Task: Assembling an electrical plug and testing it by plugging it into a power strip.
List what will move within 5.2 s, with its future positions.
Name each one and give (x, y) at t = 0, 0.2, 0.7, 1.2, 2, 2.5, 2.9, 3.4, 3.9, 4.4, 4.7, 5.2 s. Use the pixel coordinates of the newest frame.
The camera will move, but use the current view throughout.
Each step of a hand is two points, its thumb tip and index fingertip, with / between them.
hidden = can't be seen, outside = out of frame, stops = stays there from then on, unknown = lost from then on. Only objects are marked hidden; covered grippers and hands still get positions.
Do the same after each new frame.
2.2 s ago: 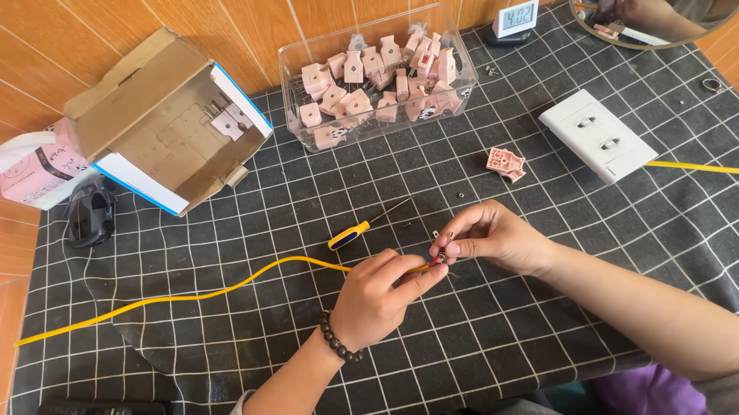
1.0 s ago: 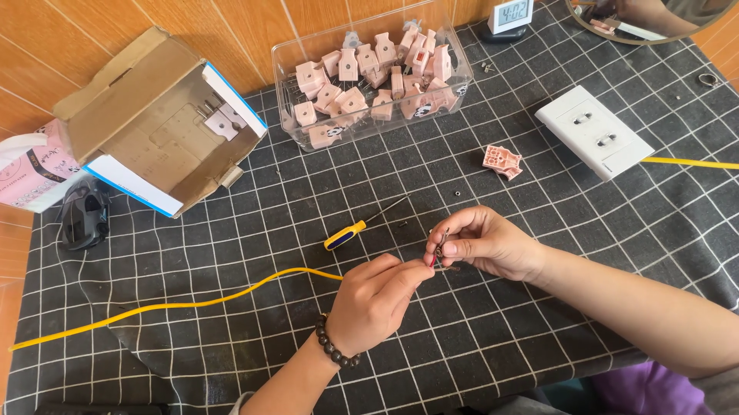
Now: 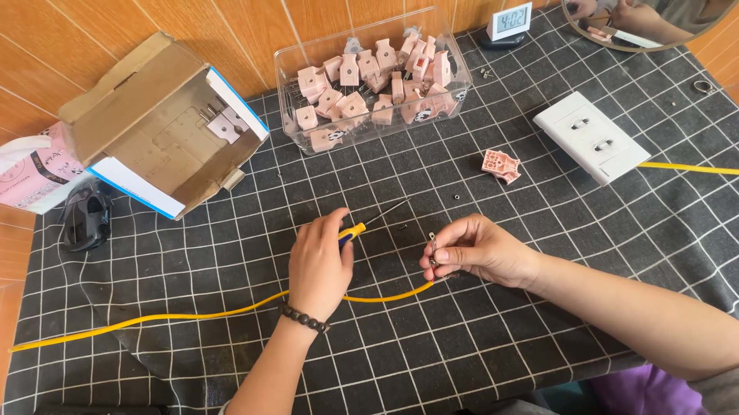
yellow and blue screwdriver: (358, 229) (353, 218) (363, 239) (369, 246) (378, 242) (378, 246) (379, 245) (385, 251) (339, 229) stops
yellow cable with stripped end: (226, 314) (227, 315) (232, 297) (232, 296) (234, 295) (234, 297) (233, 299) (234, 299) (231, 298) (233, 302) stops
metal plug prong: (434, 246) (435, 244) (447, 203) (445, 210) (443, 212) (441, 212) (444, 210) (447, 208) (442, 213) (445, 209) (437, 203) (440, 205)
left hand: (345, 246)/(345, 211) (340, 231)/(344, 210) (359, 240)/(361, 229) (363, 242)/(365, 239) (370, 253)/(384, 250) (372, 250)/(385, 245) (368, 254)/(370, 223) (389, 266)/(406, 253) (341, 236)/(340, 221) (404, 272)/(412, 258) stops
right hand: (436, 258)/(426, 249) (439, 251)/(428, 243) (449, 206)/(437, 200) (443, 214)/(434, 206) (440, 216)/(433, 208) (445, 218)/(437, 216) (448, 217)/(440, 213) (442, 213)/(437, 208) (441, 215)/(433, 209) (449, 208)/(438, 210) (433, 238)/(425, 216) (433, 263)/(438, 249)

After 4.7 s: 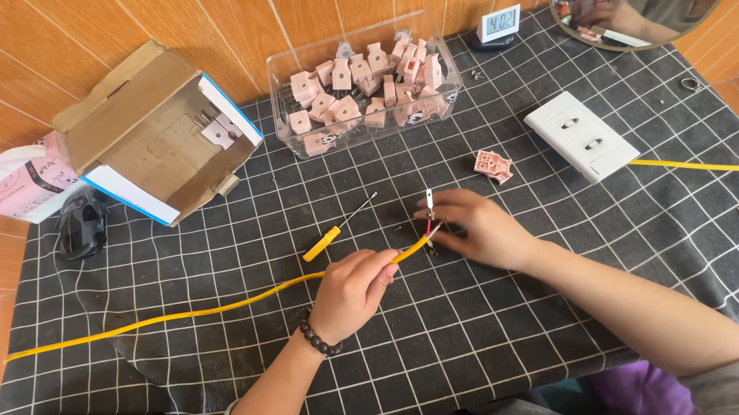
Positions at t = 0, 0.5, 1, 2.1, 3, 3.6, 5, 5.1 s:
metal plug prong: (431, 247) hidden hidden (447, 220) (445, 202) (445, 201) (443, 207) (442, 210)
left hand: (396, 270)/(401, 254) (397, 271)/(402, 255) (397, 271)/(404, 256) (400, 273)/(405, 257) (391, 268)/(406, 252) (392, 266)/(406, 252) (400, 269)/(410, 246) (383, 251)/(387, 226)
right hand: (427, 238)/(418, 217) (427, 263)/(432, 248) (435, 250)/(432, 245) (444, 226)/(440, 220) (452, 207)/(441, 204) (453, 205)/(442, 203) (447, 212)/(439, 210) (446, 211)/(433, 213)

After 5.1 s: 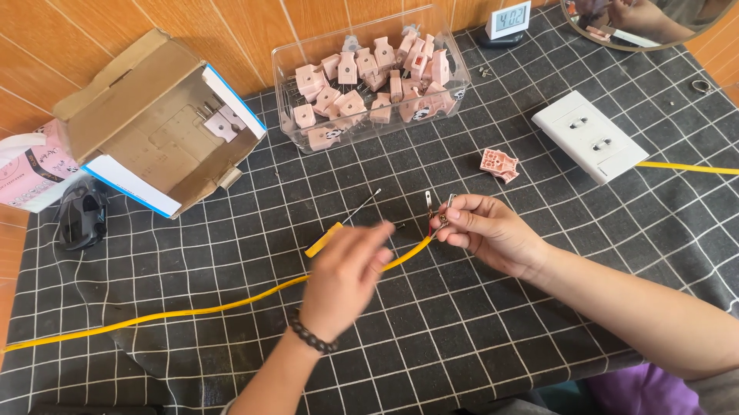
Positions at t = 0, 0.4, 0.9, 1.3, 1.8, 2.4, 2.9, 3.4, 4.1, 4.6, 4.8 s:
yellow and blue screwdriver: (337, 227) (342, 222) (351, 239) (356, 247) (363, 245) (367, 245) (369, 246) (372, 247) (377, 248) (337, 231) (336, 234)
left hand: (387, 249)/(391, 224) (334, 235)/(341, 209) (345, 236)/(350, 233) (349, 240)/(353, 240) (363, 250)/(368, 235) (362, 251)/(369, 238) (357, 254)/(373, 258) (361, 256)/(374, 258) (367, 254)/(379, 256) (334, 238)/(338, 225) (367, 241)/(366, 230)
right hand: (450, 210)/(438, 211) (444, 215)/(433, 215) (444, 215)/(432, 214) (442, 221)/(432, 220) (440, 221)/(432, 220) (440, 220)/(432, 218) (442, 225)/(433, 221) (443, 223)/(436, 220) (446, 221)/(437, 219) (440, 214)/(434, 217) (440, 214)/(434, 219)

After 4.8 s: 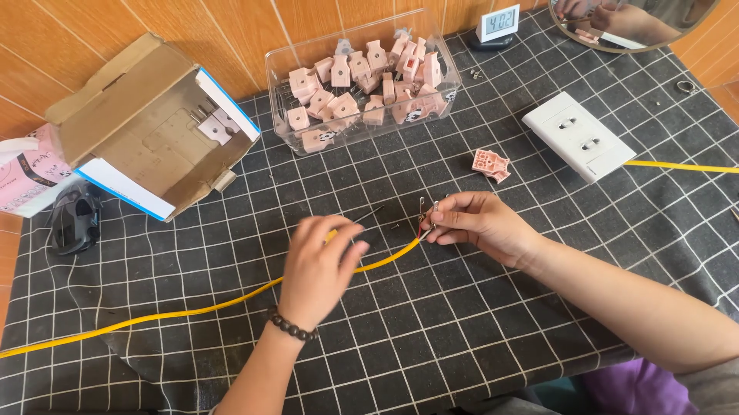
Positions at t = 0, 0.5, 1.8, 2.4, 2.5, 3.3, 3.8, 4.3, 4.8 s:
yellow cable with stripped end: (223, 304) (222, 305) (222, 307) (225, 317) (226, 319) (227, 328) stops
metal plug prong: (421, 207) (412, 201) (421, 205) (413, 203) (416, 204) (421, 218) (425, 215) (428, 220) (430, 221)
metal plug prong: (434, 213) (425, 199) (433, 205) (428, 201) (430, 202) (434, 218) (438, 217) (445, 207) (446, 208)
pink plug shell half with ribbed interior: (490, 164) hidden (465, 201) (442, 213) (437, 218) (434, 228) stops
left hand: (362, 242)/(360, 230) (385, 260)/(392, 243) (390, 265)/(396, 250) (394, 273)/(408, 248) (398, 275)/(413, 250) (409, 285)/(424, 260) (411, 283)/(425, 258) stops
right hand: (433, 214)/(428, 219) (451, 192)/(450, 167) (460, 209)/(458, 192) (433, 223)/(416, 204) (429, 227)/(415, 218) (429, 232)/(411, 218) (431, 224)/(412, 223) (435, 218)/(411, 213) (439, 217)/(411, 226)

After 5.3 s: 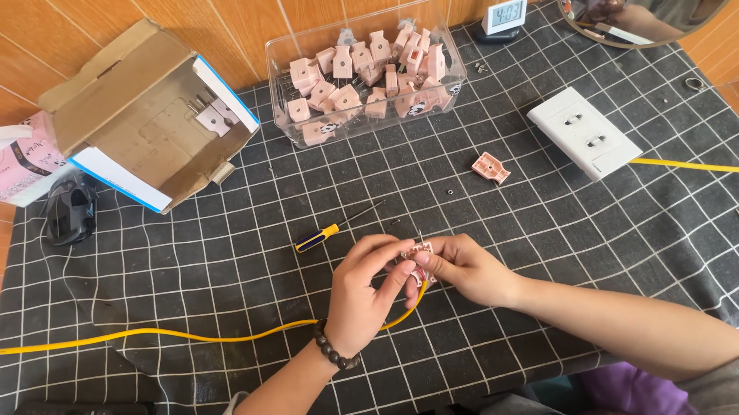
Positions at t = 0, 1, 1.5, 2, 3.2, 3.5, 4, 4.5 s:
yellow cable with stripped end: (224, 340) (221, 345) (220, 348) (228, 306) (212, 335) (214, 334) (231, 339) (227, 340)
metal plug prong: (412, 248) (412, 252) (414, 254) (449, 193) (414, 211) (413, 213) (412, 216) (412, 220)
metal plug prong: (423, 246) (421, 251) (423, 257) (462, 196) (425, 209) (425, 211) (424, 215) (423, 219)
pink plug shell half with ribbed interior: (420, 259) (418, 266) (420, 268) (449, 210) hidden hidden (437, 246) (428, 244)
pink plug shell cover half: (490, 168) (490, 168) (490, 168) (490, 168) (481, 195) (479, 202) (434, 244) (423, 241)
left hand: (409, 263)/(412, 243) (407, 262)/(413, 249) (408, 264)/(407, 247) (411, 265)/(423, 244) (508, 176)/(504, 164) (485, 216)/(491, 193) (433, 263)/(435, 243) (421, 261)/(426, 239)
right hand: (416, 258)/(407, 285) (410, 272)/(413, 293) (410, 277)/(411, 297) (447, 205)/(426, 212) (421, 228)/(417, 238) (421, 239)/(414, 245) (425, 244)/(416, 259) (424, 242)/(416, 253)

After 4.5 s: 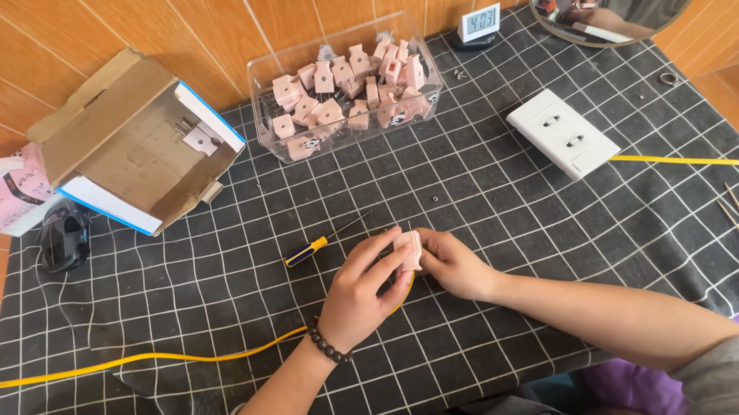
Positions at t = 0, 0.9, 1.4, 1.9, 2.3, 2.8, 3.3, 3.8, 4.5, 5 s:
metal plug prong: (398, 228) (396, 280) (394, 319) (397, 353) (394, 343) hidden hidden hidden hidden hidden
metal plug prong: (410, 227) (409, 278) (408, 317) (409, 350) (406, 339) hidden hidden hidden hidden hidden
pink plug shell half with ribbed interior: (416, 251) (419, 244) (408, 324) (410, 353) (408, 345) (409, 260) (407, 259) (406, 259) (392, 253) (397, 256)
pink plug shell cover half: (406, 250) (414, 240) (406, 314) (408, 344) (405, 335) (406, 257) (404, 255) (399, 255) (387, 255) (393, 258)
tiny metal nut: (434, 198) (434, 198) (434, 198) (434, 198) (434, 198) (434, 198) (434, 198) (434, 198) (434, 198) (422, 218)
left hand: (407, 270)/(410, 248) (413, 267)/(413, 243) (396, 256)/(403, 230) (385, 250)/(383, 239) (383, 250)/(379, 260) (398, 263)/(400, 258) (403, 265)/(400, 260) (407, 270)/(391, 232) (397, 260)/(386, 232) (401, 263)/(391, 235)
right hand: (411, 249)/(405, 261) (405, 257)/(396, 248) (404, 341)/(386, 320) (411, 359)/(387, 344) (406, 363)/(386, 341) (395, 276)/(385, 257) (395, 276)/(384, 245) (408, 281)/(400, 236) (421, 251)/(407, 241) (428, 226)/(428, 224)

